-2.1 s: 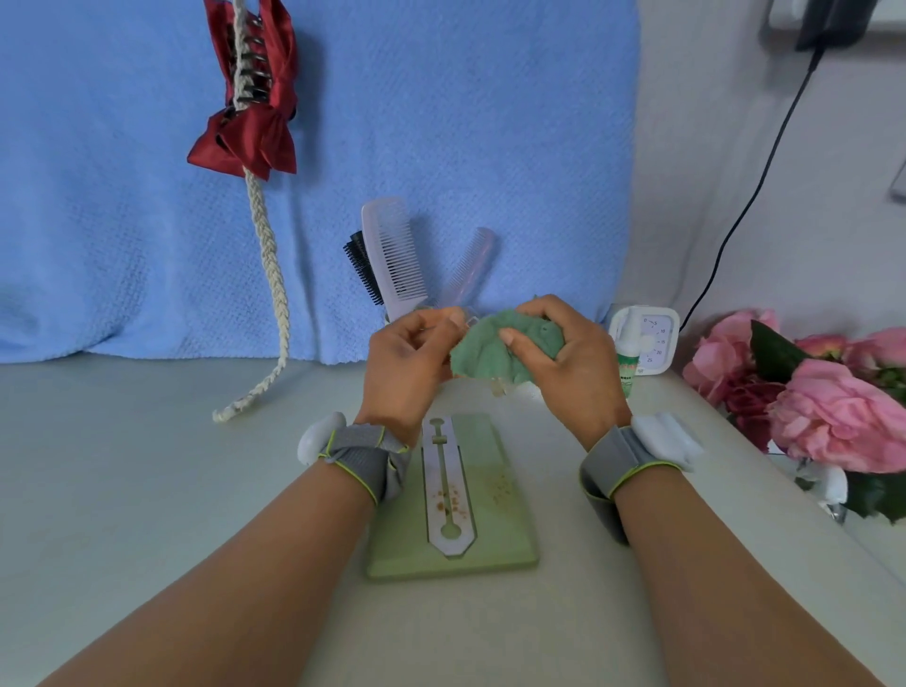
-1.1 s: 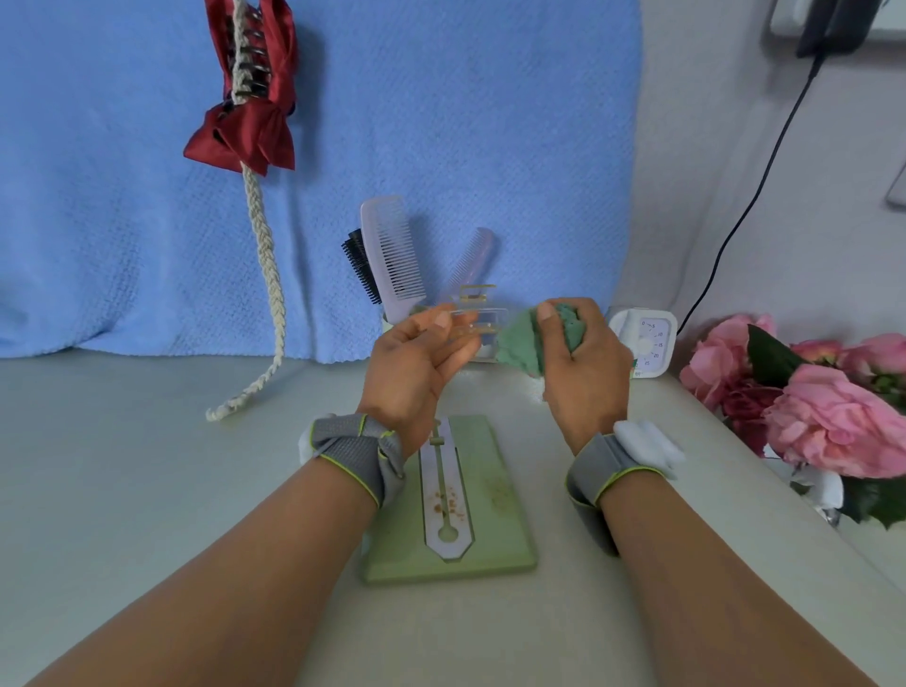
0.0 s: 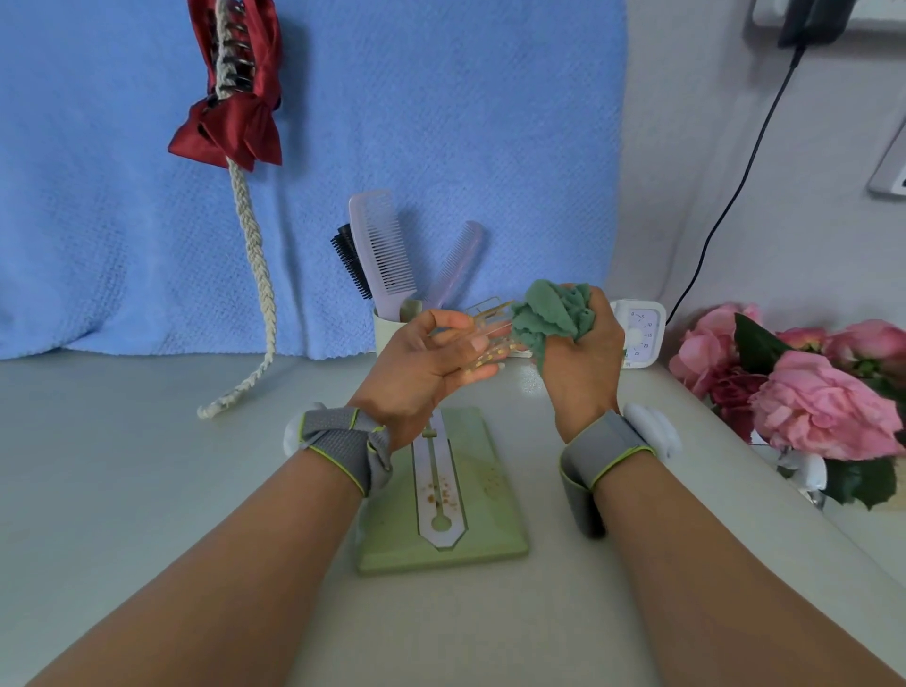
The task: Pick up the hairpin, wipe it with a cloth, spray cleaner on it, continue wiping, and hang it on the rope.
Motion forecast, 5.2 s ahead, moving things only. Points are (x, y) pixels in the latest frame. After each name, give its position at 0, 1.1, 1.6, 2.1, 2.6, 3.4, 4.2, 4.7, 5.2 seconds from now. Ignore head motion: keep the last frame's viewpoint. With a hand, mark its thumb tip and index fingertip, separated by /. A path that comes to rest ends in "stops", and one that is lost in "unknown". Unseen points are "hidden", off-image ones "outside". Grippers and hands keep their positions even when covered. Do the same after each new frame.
clear hair claw clip: (488, 334) (476, 339) (473, 335) (446, 327) (448, 326) (452, 320) (445, 312) (413, 310) (428, 316)
green cloth: (551, 316) (493, 400) stops
small white and green spray bottle: hidden hidden (603, 315) (492, 343) (497, 350) (504, 342) (522, 328) (509, 331) (511, 327)
left hand: (480, 343)/(475, 324) (477, 346)/(478, 334) (479, 322)/(490, 315) (432, 293)/(464, 301) (431, 289)/(469, 297) (431, 291)/(463, 297) (451, 313)/(441, 295) (441, 288)/(447, 302) (440, 303)/(447, 313)
right hand: (546, 328)/(546, 304) (577, 321)/(613, 320) (589, 322)/(613, 312) (479, 335)/(483, 270) (485, 334)/(464, 282) (494, 320)/(470, 270) (506, 321)/(495, 284) (494, 324)/(485, 291) (493, 321)/(484, 283)

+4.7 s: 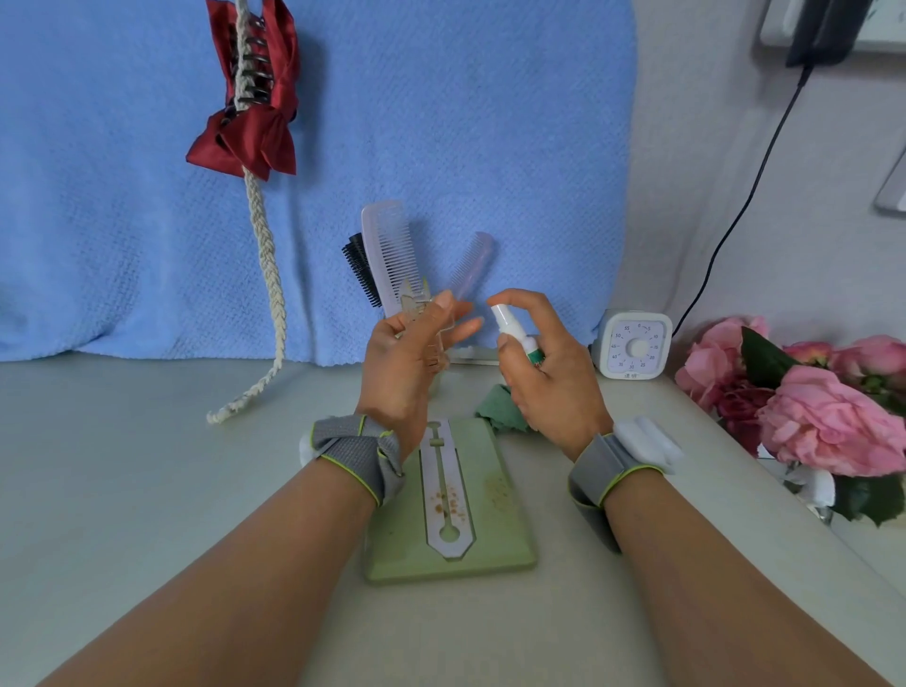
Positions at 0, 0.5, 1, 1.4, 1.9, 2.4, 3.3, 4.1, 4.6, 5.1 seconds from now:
clear hair claw clip: (423, 320) (437, 326) (441, 330) (444, 335) (450, 341) (447, 340) (469, 359) (466, 351) (472, 360) (456, 347)
green cloth: (504, 409) (504, 409) (504, 409) (504, 409) (504, 409) (519, 404) (510, 353) (514, 351) (518, 350) (501, 360)
small white and green spray bottle: (520, 343) (523, 339) (519, 349) (590, 320) (617, 346) (626, 363) stops
left hand: (451, 299)/(457, 312) (450, 314)/(456, 323) (434, 299)/(435, 311) (441, 302)/(445, 311) (449, 313)/(463, 318) (442, 311)/(464, 318) (462, 312)/(477, 326) (464, 310)/(471, 317) (476, 318)/(478, 326) (458, 303)/(461, 313)
right hand: (503, 335)/(495, 302) (503, 332)/(495, 294) (499, 343)/(490, 315) (570, 322)/(594, 272) (602, 355)/(646, 329) (509, 416)/(505, 402) (502, 344)/(496, 330) (498, 339)/(492, 322) (509, 330)/(503, 320) (495, 341)/(493, 337)

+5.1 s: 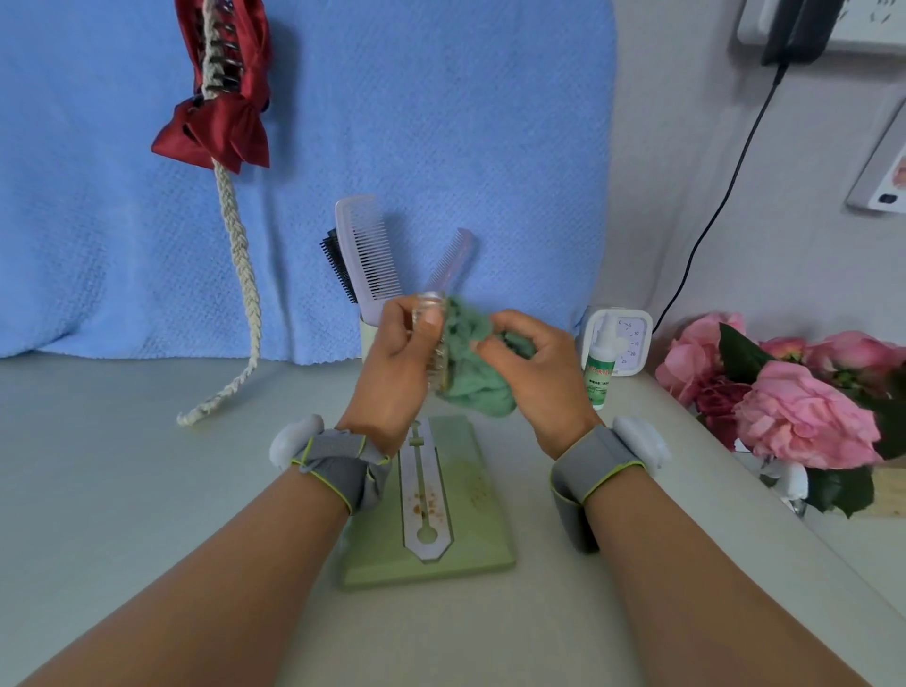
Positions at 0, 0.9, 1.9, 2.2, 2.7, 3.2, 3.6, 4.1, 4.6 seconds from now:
clear hair claw clip: (435, 344) (441, 345) (469, 356) (459, 346) (478, 356) (474, 352) (480, 355) (469, 345) (469, 338)
green cloth: (477, 357) (478, 351) (503, 347) (495, 362) (507, 342) (504, 340) (511, 339) (501, 340) (502, 340)
left hand: (436, 299)/(440, 309) (439, 316)/(419, 298) (475, 341)/(469, 315) (463, 334)/(458, 307) (479, 347)/(475, 320) (480, 348)/(474, 319) (484, 356)/(479, 321) (472, 339)/(469, 309) (470, 337)/(469, 305)
right hand: (475, 339)/(472, 334) (472, 333)/(471, 323) (501, 315)/(495, 304) (486, 328)/(483, 320) (505, 315)/(504, 315) (502, 314)/(503, 316) (512, 308)/(512, 314) (497, 312)/(500, 319) (498, 308)/(503, 320)

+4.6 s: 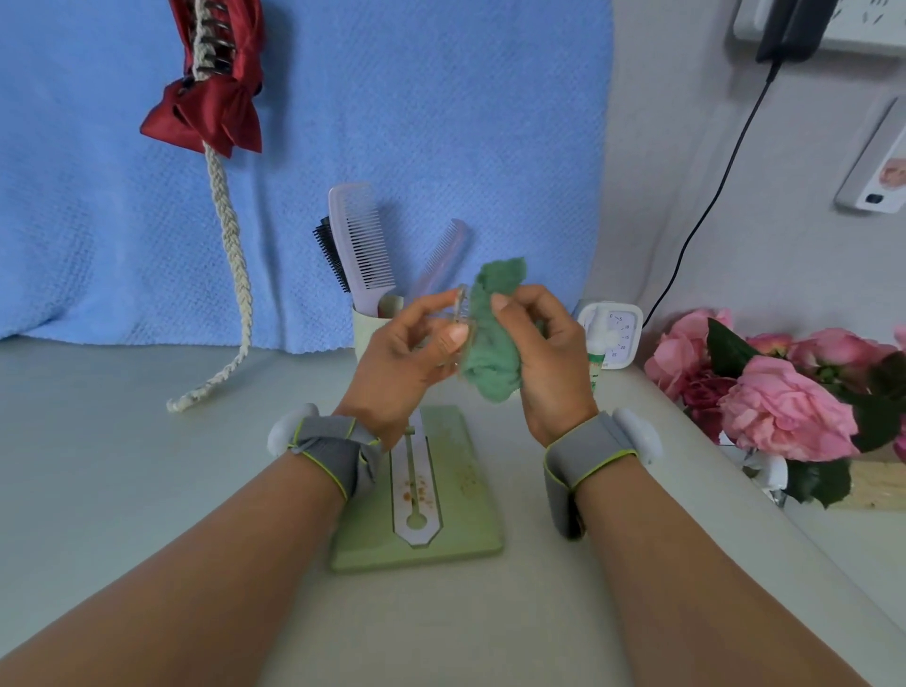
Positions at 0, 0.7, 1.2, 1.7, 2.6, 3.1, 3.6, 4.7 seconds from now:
clear hair claw clip: (462, 329) (422, 341) (449, 345) (453, 329) (469, 321) (479, 378) (451, 359) (457, 330)
green cloth: (494, 330) (463, 338) (484, 347) (492, 341) (519, 309) (491, 340) (471, 337) (499, 335)
left hand: (463, 327)/(463, 296) (405, 286)/(453, 303) (447, 307)/(456, 305) (469, 321)/(467, 306) (447, 321)/(460, 337) (479, 339)/(489, 359) (444, 319)/(449, 324) (470, 324)/(465, 330)
right hand: (491, 299)/(496, 311) (456, 314)/(456, 313) (483, 303)/(475, 323) (495, 298)/(480, 317) (519, 307)/(511, 283) (499, 302)/(482, 322) (461, 319)/(462, 320) (507, 316)/(484, 301)

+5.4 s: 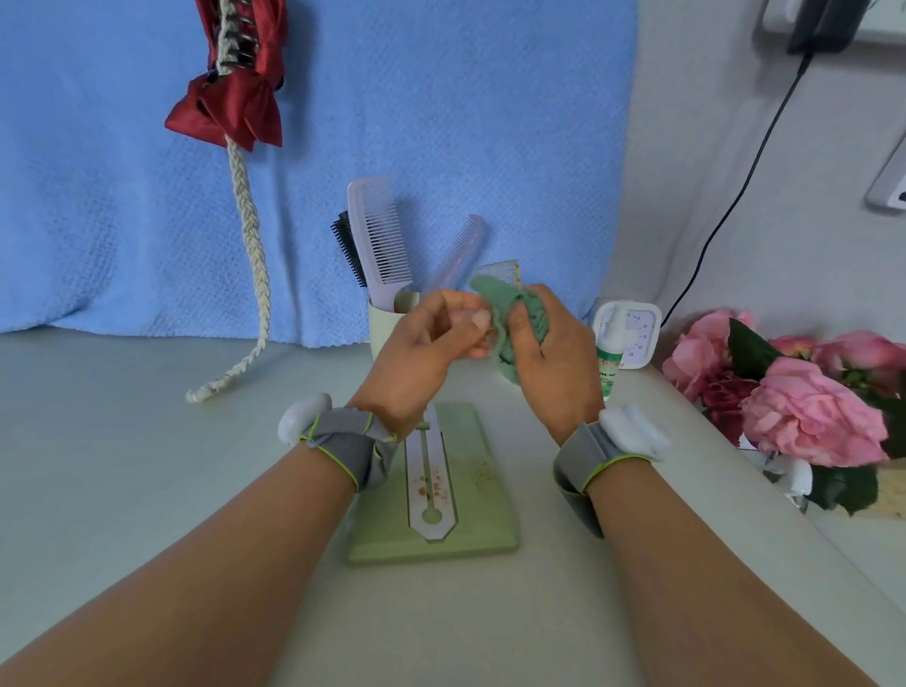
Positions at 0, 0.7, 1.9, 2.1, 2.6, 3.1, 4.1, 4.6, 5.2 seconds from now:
clear hair claw clip: (495, 290) (492, 360) (492, 353) (480, 324) (472, 336) (486, 323) (482, 304) (412, 260) (274, 216)
green cloth: (512, 320) (468, 301) (524, 308) (552, 298) (512, 325) (548, 317) (494, 407) stops
braided white rope with red bow: (243, 195) (243, 195) (243, 195) (243, 195) (243, 195) (243, 195) (243, 195) (243, 195) (256, 165)
left hand: (481, 318)/(488, 316) (467, 331)/(474, 332) (503, 348)/(495, 319) (481, 339)/(486, 287) (483, 345)/(487, 320) (483, 331)/(465, 299) (466, 321)/(464, 286) (338, 238)/(328, 223) (248, 272)/(248, 270)
right hand: (513, 299)/(506, 306) (500, 283)/(496, 245) (519, 290)/(520, 288) (568, 273)/(557, 264) (509, 302)/(502, 289) (540, 295)/(545, 288) (493, 316)/(505, 296) (418, 279)/(428, 258) (255, 217)/(290, 211)

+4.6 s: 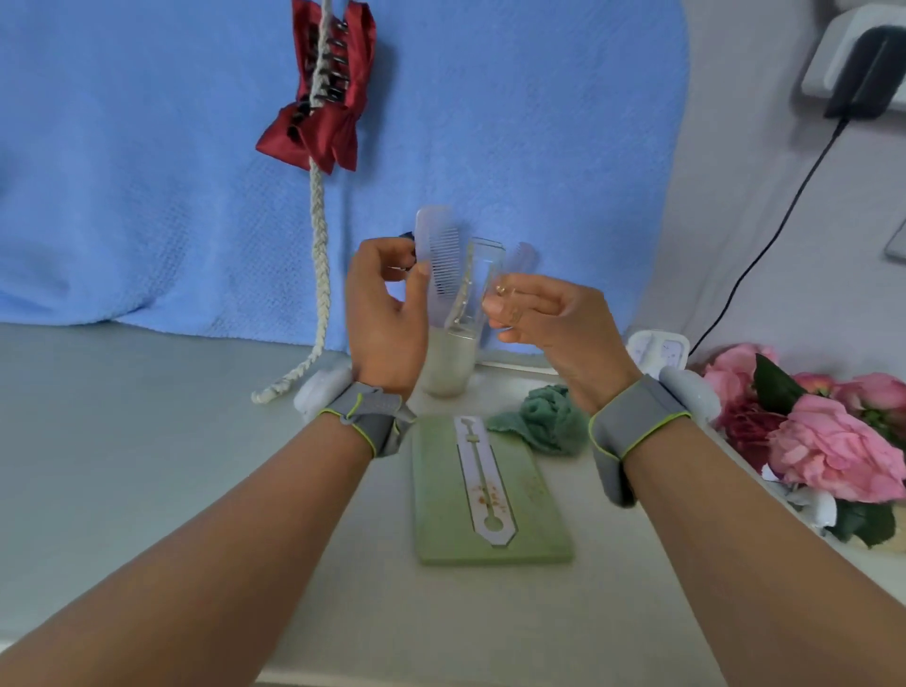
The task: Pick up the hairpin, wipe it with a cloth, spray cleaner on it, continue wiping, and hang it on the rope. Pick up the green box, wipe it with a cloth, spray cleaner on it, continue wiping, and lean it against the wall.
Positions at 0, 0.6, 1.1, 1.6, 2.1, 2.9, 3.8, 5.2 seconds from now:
clear hair claw clip: (477, 286) (348, 237) (331, 219) (332, 219) (327, 219) (336, 223) stops
green cloth: (546, 421) (546, 421) (546, 421) (546, 421) (546, 421) (546, 421) (505, 428) (522, 532)
braided white rope with red bow: (317, 210) (332, 188) (314, 176) (314, 178) (307, 178) (317, 209) stops
left hand: (419, 264)/(409, 249) (319, 286)/(315, 283) (291, 275)/(315, 279) (291, 270)/(310, 270) (288, 268)/(309, 267) (291, 275)/(276, 273) (457, 433)/(473, 409) (453, 430)/(472, 411)
right hand: (489, 305)/(496, 286) (339, 238)/(364, 233) (329, 221)/(339, 224) (319, 216)/(336, 222) (316, 213)/(334, 222) (422, 255)/(419, 256) (508, 435)/(489, 418) (514, 524)/(491, 517)

